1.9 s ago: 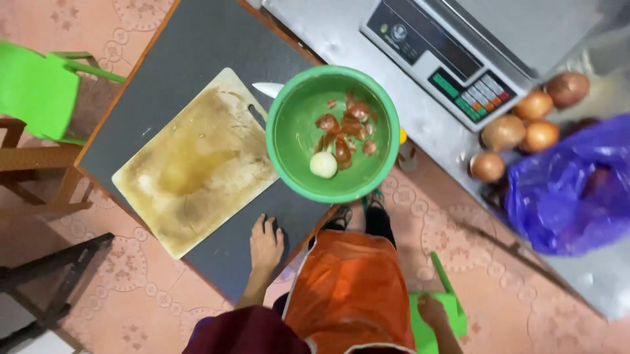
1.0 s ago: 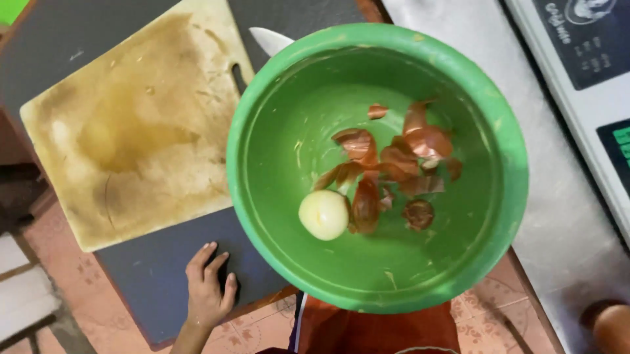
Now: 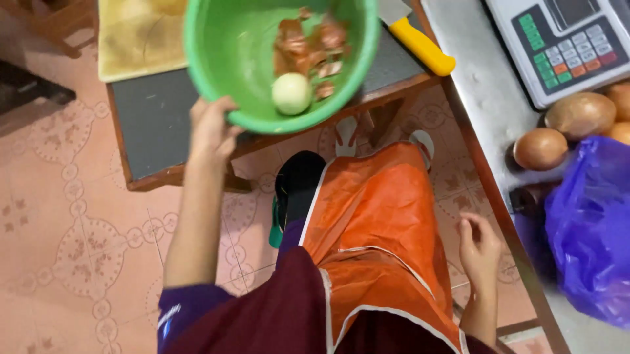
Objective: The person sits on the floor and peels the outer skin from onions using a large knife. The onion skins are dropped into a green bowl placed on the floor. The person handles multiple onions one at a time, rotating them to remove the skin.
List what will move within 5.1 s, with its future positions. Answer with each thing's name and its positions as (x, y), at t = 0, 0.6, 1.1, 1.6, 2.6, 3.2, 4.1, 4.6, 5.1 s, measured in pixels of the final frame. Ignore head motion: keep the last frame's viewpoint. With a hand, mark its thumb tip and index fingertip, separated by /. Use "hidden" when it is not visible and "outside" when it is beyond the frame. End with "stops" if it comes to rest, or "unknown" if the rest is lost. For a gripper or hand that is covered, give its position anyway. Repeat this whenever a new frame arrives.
green plastic bowl: (282, 49) (197, 98) (192, 87) stops
large knife with yellow handle: (402, 25) (385, 9) outside outside (499, 120) outside outside (10, 37) outside
brown onion: (540, 149) (540, 149) (540, 149) (540, 149) (380, 125) (268, 86) (168, 108) (151, 105) (152, 104)
left hand: (235, 105)/(221, 88) (160, 162)/(147, 159) (313, 203)/(320, 200) (494, 170)/(514, 148) (374, 112)/(389, 102) (248, 68)/(253, 76) (139, 106)/(148, 85) (136, 102)/(131, 90) (145, 118)/(164, 69)
right hand: (464, 219)/(460, 213) (393, 54)/(405, 34) (411, 56)/(412, 29) (587, 311)/(597, 284) (453, 212)/(440, 203) (333, 122)/(310, 86) (201, 178)/(203, 114) (193, 149)/(200, 108) (208, 176)/(200, 106)

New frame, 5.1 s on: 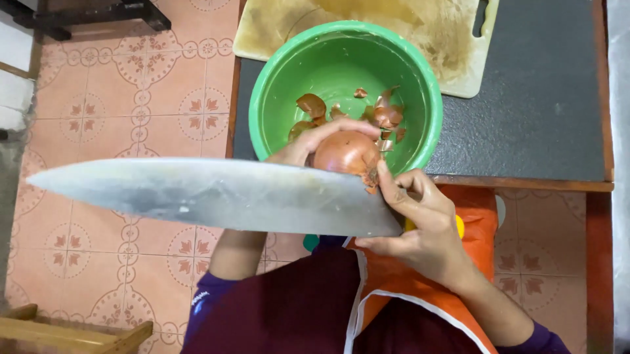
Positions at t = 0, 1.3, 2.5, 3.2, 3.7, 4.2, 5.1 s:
large knife with yellow handle: (241, 197) (349, 120) (247, 138) (333, 95) (237, 197) (223, 173) (230, 169)
brown onion: (346, 157) (341, 151) (317, 136) (294, 149) (308, 149) stops
left hand: (351, 185)/(374, 125) (366, 161)/(344, 119) (331, 168)/(302, 116) (311, 177)/(286, 121) (322, 173)/(301, 138) (322, 181)/(297, 130) (319, 172)/(303, 125)
right hand: (356, 237)/(382, 167) (362, 179)/(360, 138) (333, 208)/(349, 133) (360, 149)/(386, 88) (326, 224)/(329, 146) (317, 211)/(336, 151) (347, 220)/(354, 140)

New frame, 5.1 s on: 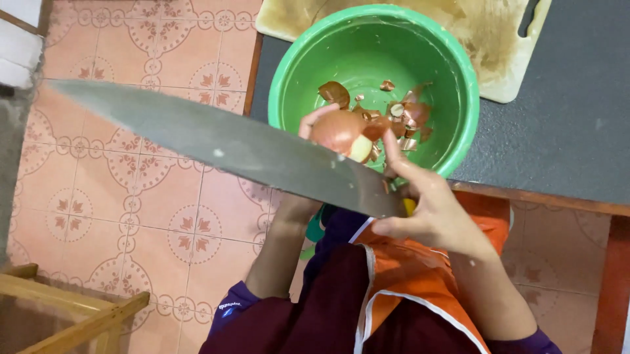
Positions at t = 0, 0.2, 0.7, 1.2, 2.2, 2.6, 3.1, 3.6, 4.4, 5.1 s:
large knife with yellow handle: (251, 152) (235, 116) (411, 92) (242, 115) (234, 140) (229, 122) (373, 110) (419, 112) (432, 115) (262, 116)
brown onion: (342, 137) (340, 136) (331, 175) (344, 128) (344, 135) (351, 132) (345, 153) (330, 153) (317, 170) (363, 123)
left hand: (348, 166)/(331, 111) (353, 171)/(333, 119) (327, 199)/(337, 141) (347, 139)/(332, 116) (342, 169)/(320, 119) (310, 148)/(324, 114) (367, 175)/(338, 119) (335, 184)/(322, 117) (312, 194)/(320, 135) (332, 129)/(336, 92)
right hand: (372, 220)/(385, 134) (356, 219)/(362, 144) (414, 136)/(430, 96) (341, 212)/(381, 131) (356, 222)/(381, 146) (351, 218)/(384, 148) (382, 179)/(395, 122) (432, 168)/(403, 142) (426, 131)/(420, 111) (355, 209)/(400, 126)

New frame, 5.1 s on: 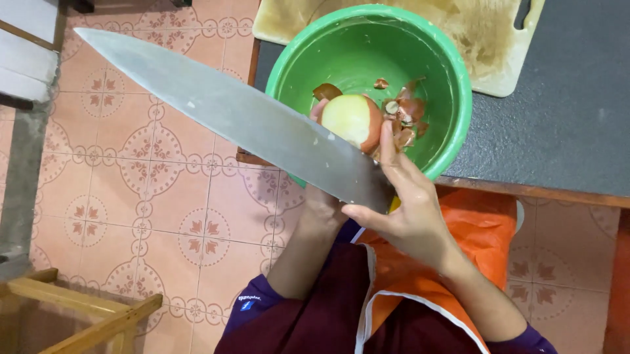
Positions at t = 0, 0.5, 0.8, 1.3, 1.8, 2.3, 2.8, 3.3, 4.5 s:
large knife with yellow handle: (251, 120) (237, 117) (226, 110) (252, 125) (232, 123) (425, 102) (224, 152) (383, 95) (269, 165)
brown onion: (350, 123) (350, 124) (348, 125) (346, 127) (353, 128) (341, 166) (347, 143) (345, 166) (339, 149)
left hand: (319, 130)/(325, 94) (335, 145)/(318, 103) (358, 158)/(325, 115) (345, 161)/(315, 113) (364, 165)/(325, 123) (352, 187)/(318, 140) (352, 179)/(321, 131) (356, 191)/(326, 141) (332, 176)/(326, 129)
right hand: (345, 208)/(387, 125) (350, 210)/(382, 138) (349, 212)/(377, 145) (374, 220)/(383, 140) (352, 214)/(381, 147) (417, 155)/(432, 95) (360, 230)/(377, 151) (392, 170)/(407, 112) (387, 236)/(382, 148)

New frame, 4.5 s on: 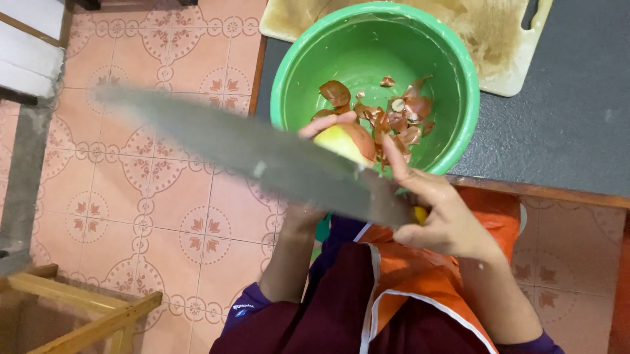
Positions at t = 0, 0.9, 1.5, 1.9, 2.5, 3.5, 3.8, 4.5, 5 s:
large knife with yellow handle: (276, 159) (362, 103) (392, 106) (392, 100) (314, 111) (334, 90) (328, 87) (347, 88) (443, 110)
brown onion: (345, 145) (337, 157) (336, 166) (348, 166) (332, 158) (342, 163) (339, 168) (344, 147) (356, 184)
left hand: (338, 170)/(333, 124) (347, 184)/(311, 131) (333, 194)/(321, 127) (344, 188)/(330, 132) (329, 185)/(325, 116) (377, 182)/(343, 131) (364, 207)/(336, 135) (378, 175)/(348, 108) (374, 220)/(367, 151)
right hand: (392, 231)/(387, 144) (395, 169)/(393, 125) (401, 157)/(402, 113) (403, 145)/(402, 99) (389, 203)/(371, 170) (368, 173)/(369, 162) (366, 167)/(371, 159) (386, 166)/(387, 146) (438, 117)/(426, 120)

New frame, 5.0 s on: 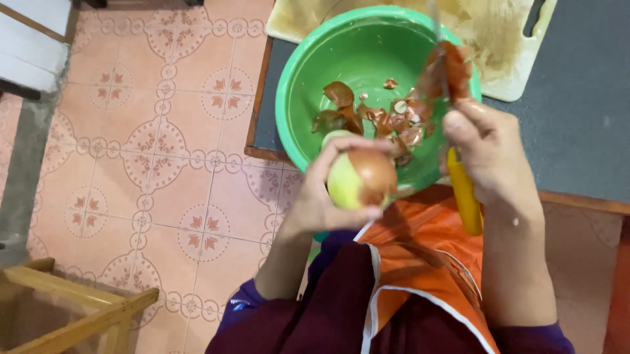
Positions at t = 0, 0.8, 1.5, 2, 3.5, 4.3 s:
large knife with yellow handle: (448, 108) (274, 119) (401, 99) (260, 160) (329, 108) (410, 106)
brown onion: (361, 179) (348, 127) (347, 151) (351, 137) (352, 136) (334, 143)
left hand: (378, 215)/(372, 146) (365, 150)/(350, 103) (368, 174)/(348, 113) (355, 152)/(347, 108) (370, 176)/(344, 103) (328, 161)/(333, 106)
right hand: (443, 115)/(430, 119) (375, 200)/(372, 129) (418, 151)/(420, 113) (378, 222)/(384, 134) (390, 207)/(384, 137) (418, 144)/(450, 88)

